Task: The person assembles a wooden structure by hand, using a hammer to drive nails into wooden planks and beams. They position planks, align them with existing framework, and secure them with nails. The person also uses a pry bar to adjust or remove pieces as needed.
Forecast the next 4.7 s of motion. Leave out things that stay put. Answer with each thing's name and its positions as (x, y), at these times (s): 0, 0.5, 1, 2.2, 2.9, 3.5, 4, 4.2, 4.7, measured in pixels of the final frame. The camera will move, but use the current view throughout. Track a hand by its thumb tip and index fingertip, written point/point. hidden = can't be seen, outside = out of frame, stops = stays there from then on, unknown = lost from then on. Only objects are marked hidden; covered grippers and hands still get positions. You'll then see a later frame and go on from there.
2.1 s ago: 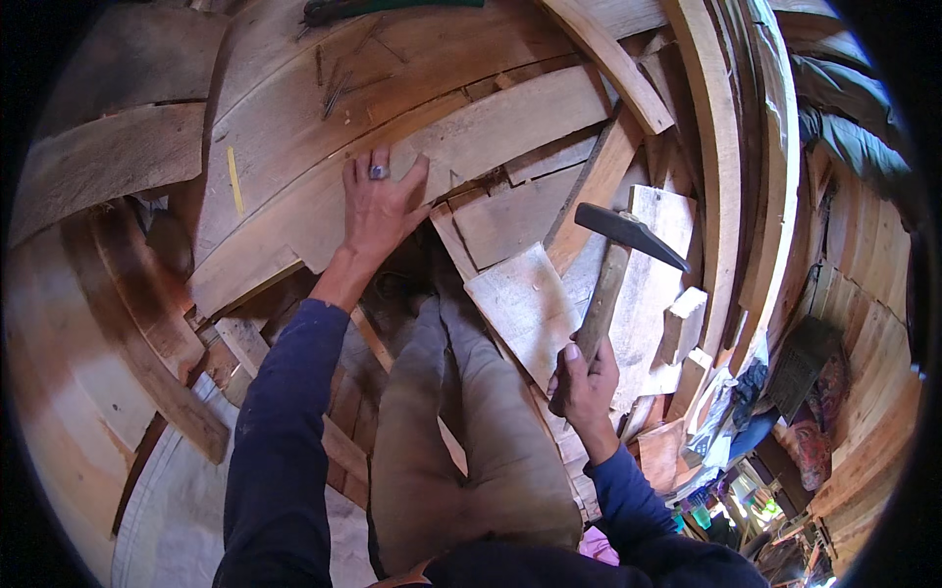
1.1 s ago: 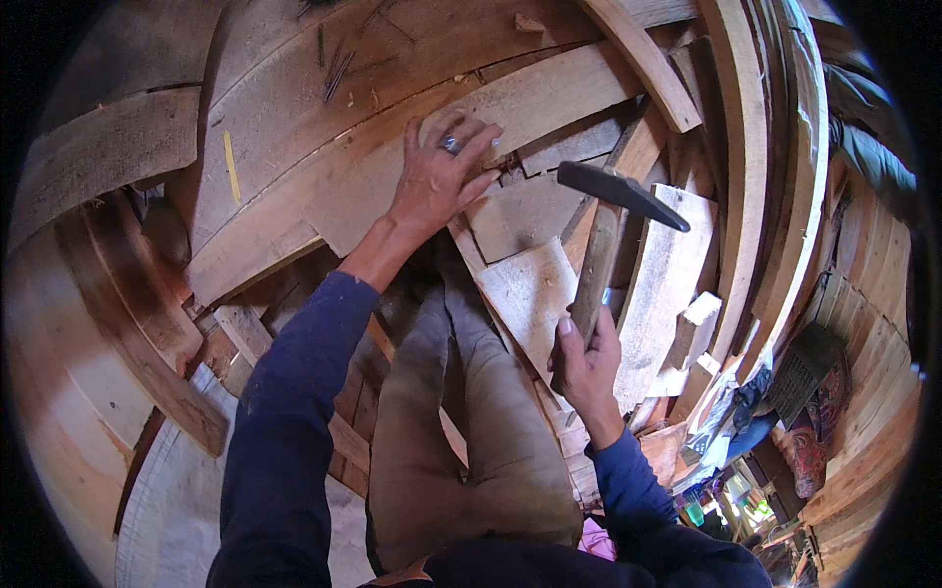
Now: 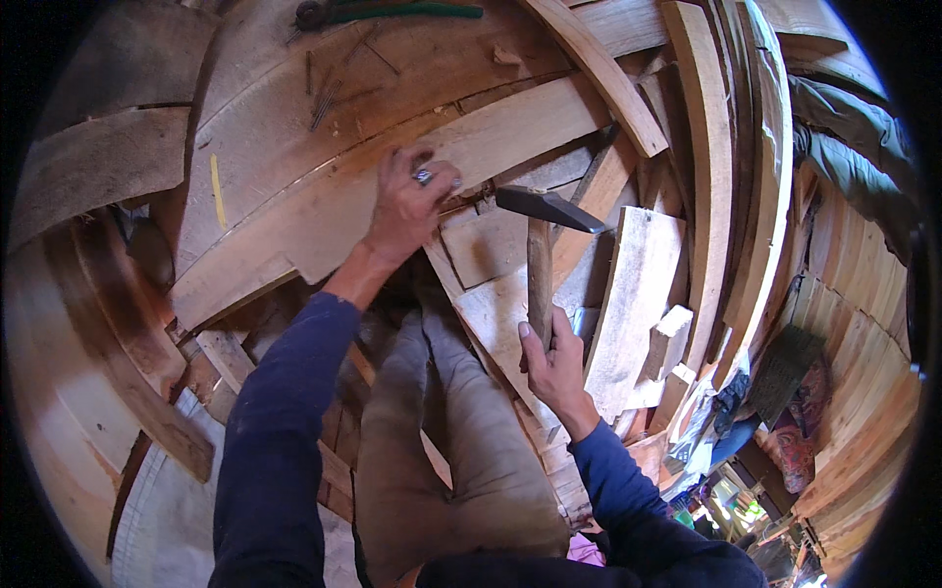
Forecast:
wooden-handled hammer: (540, 256) (547, 262) (529, 196) (517, 201) (534, 255) (524, 238) (561, 256) (542, 258) (558, 271)
short thick pale plank: (449, 162) (433, 163) (417, 178) (422, 174) (417, 173) (423, 172) (442, 175) stops
steel nail: (455, 176) (435, 187) (447, 181) (439, 174) (457, 184) (465, 181) (475, 187) stops
left hand: (445, 189)/(451, 176) (433, 193)/(437, 179) (427, 192)/(434, 181) (444, 184)/(443, 175) (438, 198)/(454, 177) (450, 194)/(452, 161) (462, 207)/(455, 156) (470, 196)/(471, 178) (472, 195)/(470, 182)
right hand: (521, 331)/(531, 313) (531, 333)/(536, 318) (522, 276)/(528, 269) (520, 275)/(530, 263) (521, 316)/(534, 292) (515, 306)/(527, 294) (530, 320)/(540, 325) (519, 324)/(533, 306) (532, 325)/(545, 301)

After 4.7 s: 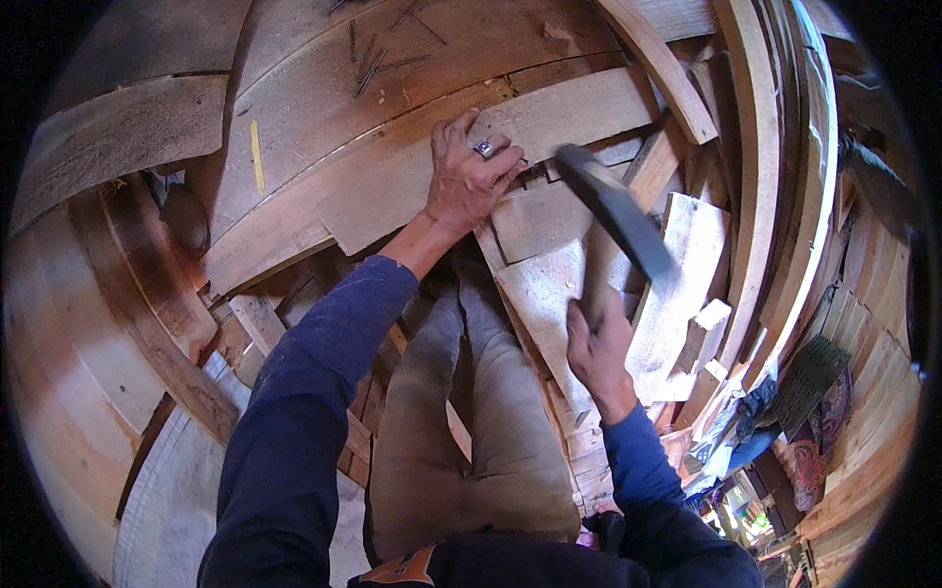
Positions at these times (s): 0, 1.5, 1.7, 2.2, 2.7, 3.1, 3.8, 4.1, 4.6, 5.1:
wooden-handled hammer: (602, 250) (564, 217) (736, 367) (562, 208) (640, 237) (614, 226) (641, 259) (567, 114) (503, 93) (503, 93)
short thick pale plank: (489, 146) (482, 145) (474, 145) (483, 144) (476, 150) (479, 147) (453, 200) (358, 330) (332, 319) (307, 282)
steel nail: (524, 162) (524, 153) (524, 153) (524, 153) (524, 153) (524, 153) (495, 183) (358, 337) (364, 274) (354, 236)
left hand: (518, 167)/(516, 153) (480, 192)/(455, 122) (477, 191)/(449, 119) (482, 185)/(453, 114) (476, 190)/(447, 122) (478, 186)/(451, 119) (429, 266)/(410, 172) (308, 402)/(298, 314) (315, 349)/(342, 297) (350, 325)/(352, 316)
right hand: (572, 304)/(587, 279) (544, 279)/(554, 282) (604, 343)/(600, 333) (543, 268)/(554, 259) (572, 287)/(572, 289) (573, 282)/(579, 295) (612, 322)/(611, 327) (601, 172)/(614, 147) (412, 317)/(371, 276) (393, 273)/(352, 244)

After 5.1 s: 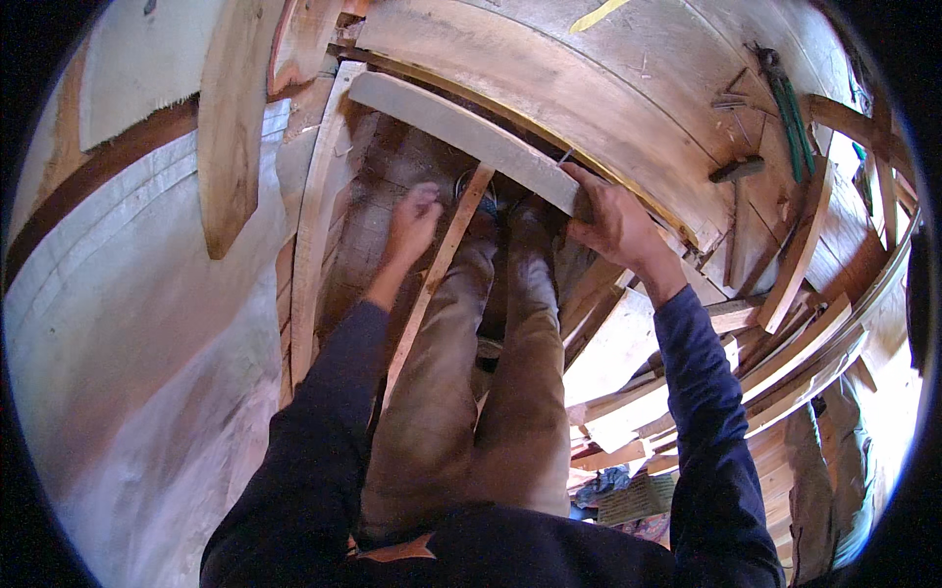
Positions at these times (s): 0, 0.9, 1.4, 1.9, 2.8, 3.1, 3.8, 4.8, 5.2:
short thick pale plank: (478, 140) (469, 135) (465, 136) (466, 129) (519, 170) (506, 174) (486, 158) stops
steel nail: (565, 156) (553, 146) (555, 148) (553, 146) (532, 148) (525, 157) (535, 156) (530, 156) (525, 155)
narrow wooden slat: (439, 270) (464, 253) (456, 268) (458, 269) (450, 281) (446, 283) (452, 285) (456, 289) (460, 281)
left hand: (430, 202)/(435, 194) (513, 205)/(493, 190) (513, 214)/(481, 192) (514, 216)/(476, 185) (502, 215)/(482, 183) (495, 216)/(472, 180) (504, 210)/(477, 186) (509, 217)/(478, 185) (495, 182)/(468, 186)
right hand: (579, 224)/(569, 165) (569, 212)/(553, 156) (573, 222)/(559, 159) (564, 219)/(556, 158) (541, 221)/(544, 166) (527, 221)/(535, 169) (543, 218)/(543, 170) stops

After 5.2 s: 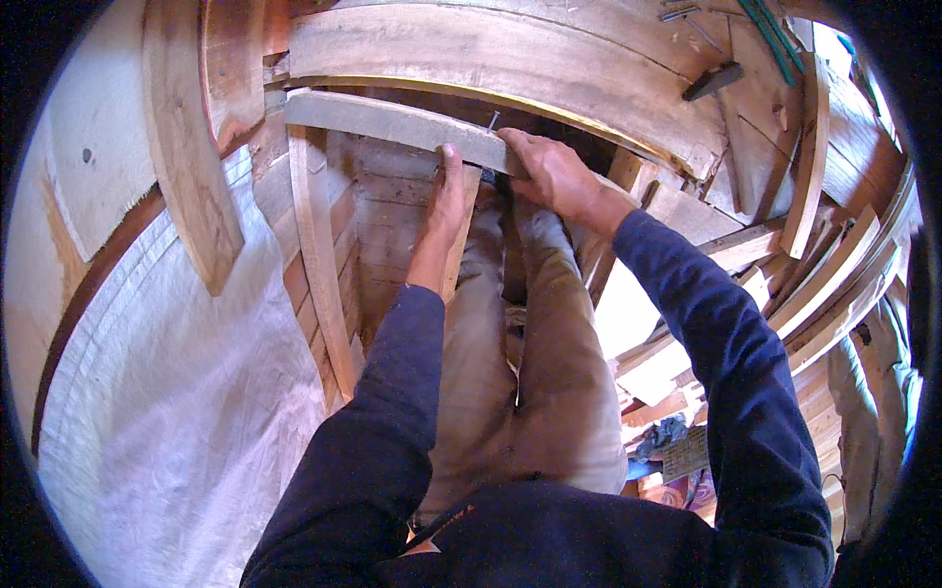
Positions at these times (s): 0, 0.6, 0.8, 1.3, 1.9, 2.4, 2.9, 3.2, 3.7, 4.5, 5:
wooden-handled hammer: (732, 123) (732, 123) (732, 123) (732, 123) (732, 123) (732, 123) (732, 123) (732, 123) (724, 120) (617, 81) (556, 139)
short thick pale plank: (449, 137) (452, 136) (450, 136) (456, 139) (461, 132) (465, 135) (466, 137) (474, 137) (466, 143) (464, 135) (455, 141)
narrow wooden slat: (455, 259) (460, 257) (457, 258) (466, 259) (459, 232) stops
left hand: (467, 156)/(450, 164) (460, 146)/(460, 147) (454, 145)/(450, 152) (452, 119)/(450, 133) (415, 111)/(442, 112) (439, 112)/(450, 118) (444, 115)/(454, 119) (453, 114)/(454, 119) (439, 123)/(455, 124) (457, 117)/(458, 127) (451, 122)/(462, 126)
right hand: (519, 182)/(504, 131) (519, 183)/(490, 129) (516, 184)/(490, 127) (514, 169)/(491, 127) (520, 178)/(493, 120) (516, 179)/(496, 122) (515, 183)/(494, 125) (522, 181)/(500, 125) (725, 140)/(739, 121) (606, 99)/(613, 105) (569, 155)/(576, 167)

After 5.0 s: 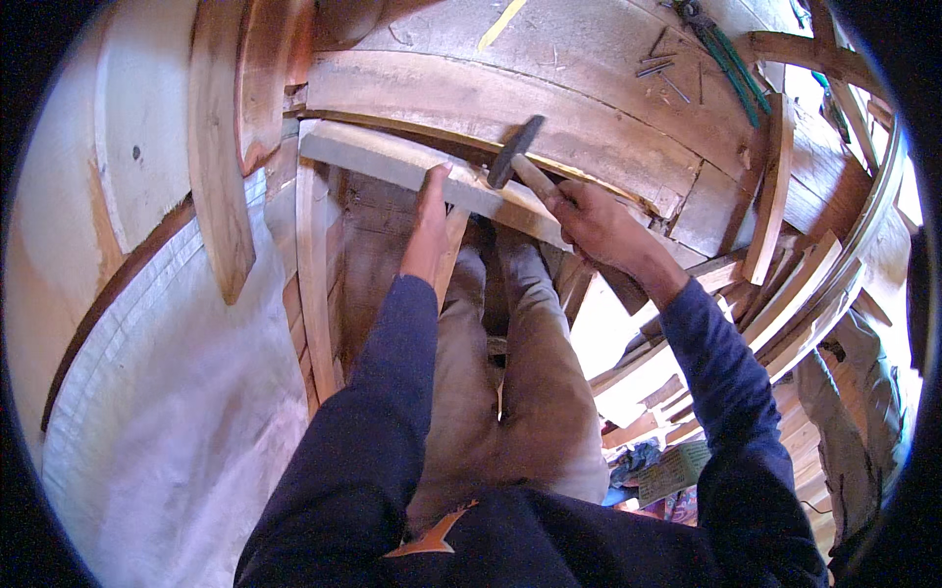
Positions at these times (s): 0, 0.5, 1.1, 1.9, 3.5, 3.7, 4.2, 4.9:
wooden-handled hammer: (542, 185) (626, 120) (549, 181) (568, 153) (479, 53) (373, 124) (380, 76) (351, 128)
left hand: (449, 162)/(457, 165) (450, 162)/(449, 167) (454, 160)/(458, 166) (444, 166)/(451, 168) (470, 180)/(462, 166) (488, 196)/(481, 171) stops
right hand: (552, 199)/(557, 210) (621, 130)/(611, 145) (559, 196)/(564, 183) (576, 166)/(576, 163) (487, 78)/(495, 85) (390, 110)/(407, 98) (375, 95)/(395, 85) (373, 146)/(380, 116)

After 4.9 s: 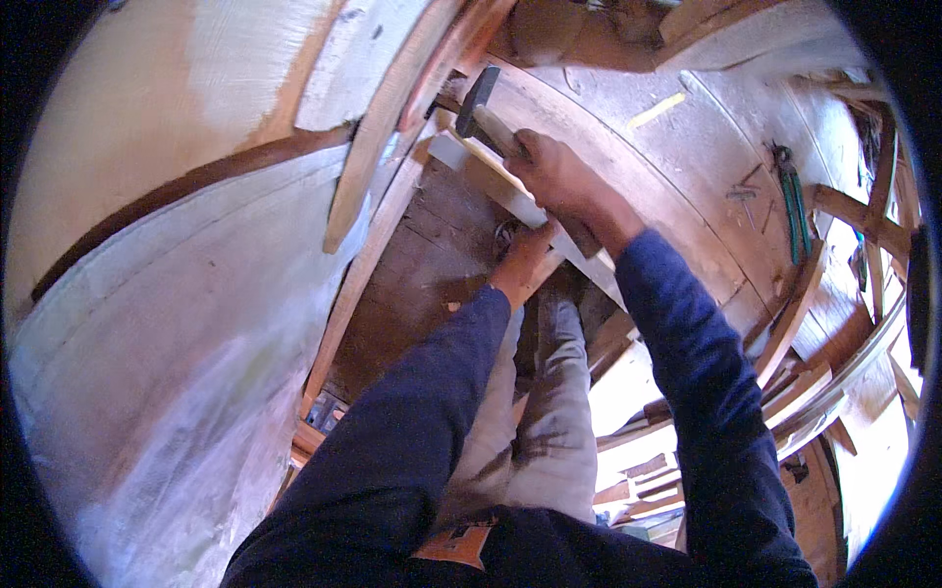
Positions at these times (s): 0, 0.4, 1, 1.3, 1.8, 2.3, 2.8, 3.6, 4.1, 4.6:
wooden-handled hammer: (505, 141) (486, 179) (544, 105) (541, 100) (507, 133) (495, 141) (467, 177) (463, 179) (484, 209) (556, 254)
short thick pale plank: (533, 215) (511, 180) (512, 188) (516, 190) (495, 177) hidden hidden hidden hidden hidden
right hand: (509, 165)/(518, 141) (525, 212)/(508, 181) (512, 138)/(527, 142) (511, 138)/(525, 144) (498, 159)/(511, 153) (508, 177)/(518, 169) (513, 212)/(511, 194) (509, 209)/(513, 196) (519, 252)/(530, 238) (565, 297)/(577, 286)

